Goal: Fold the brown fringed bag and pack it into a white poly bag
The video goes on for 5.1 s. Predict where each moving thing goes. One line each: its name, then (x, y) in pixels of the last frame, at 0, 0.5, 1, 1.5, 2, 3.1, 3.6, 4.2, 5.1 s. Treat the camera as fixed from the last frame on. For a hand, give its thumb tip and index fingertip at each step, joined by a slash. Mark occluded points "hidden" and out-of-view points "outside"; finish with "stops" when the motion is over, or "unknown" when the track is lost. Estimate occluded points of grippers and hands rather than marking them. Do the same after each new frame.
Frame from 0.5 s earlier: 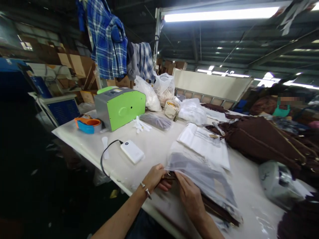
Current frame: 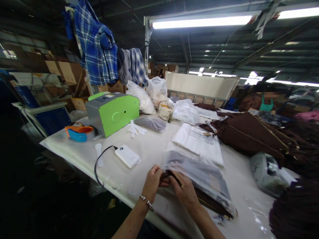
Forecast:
left hand: (164, 170)/(163, 173) (162, 170)/(160, 176) (161, 171)/(160, 176) (164, 173)/(164, 175) (161, 174)/(161, 177) (162, 173)/(162, 178) (160, 175)/(161, 179) (162, 172)/(161, 179) (161, 172)/(160, 179)
right hand: (171, 178)/(168, 169) (166, 176)/(162, 174) (166, 174)/(163, 172) (167, 173)/(164, 172) (164, 175)/(166, 181) (164, 173)/(163, 175) (163, 174)/(162, 179) (181, 182)/(178, 183) (166, 178)/(164, 181)

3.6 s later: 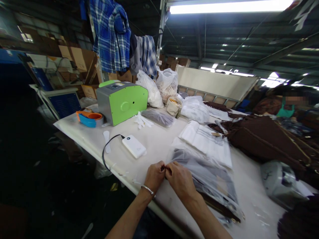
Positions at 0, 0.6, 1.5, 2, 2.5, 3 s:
folded brown fringed bag: (204, 183) (203, 181) (204, 183) (202, 180) (200, 177) (199, 175)
translucent white poly bag: (204, 173) (204, 174) (204, 174) (201, 172) (198, 171) (194, 172)
left hand: (165, 169)/(166, 172) (168, 166)/(167, 172) (167, 166)/(166, 172) (164, 170)/(163, 176) (161, 177)/(159, 180) (206, 213)/(210, 209)
right hand: (169, 168)/(168, 172) (187, 179)/(184, 179) (172, 173)/(170, 175) (170, 173)/(166, 172) unknown

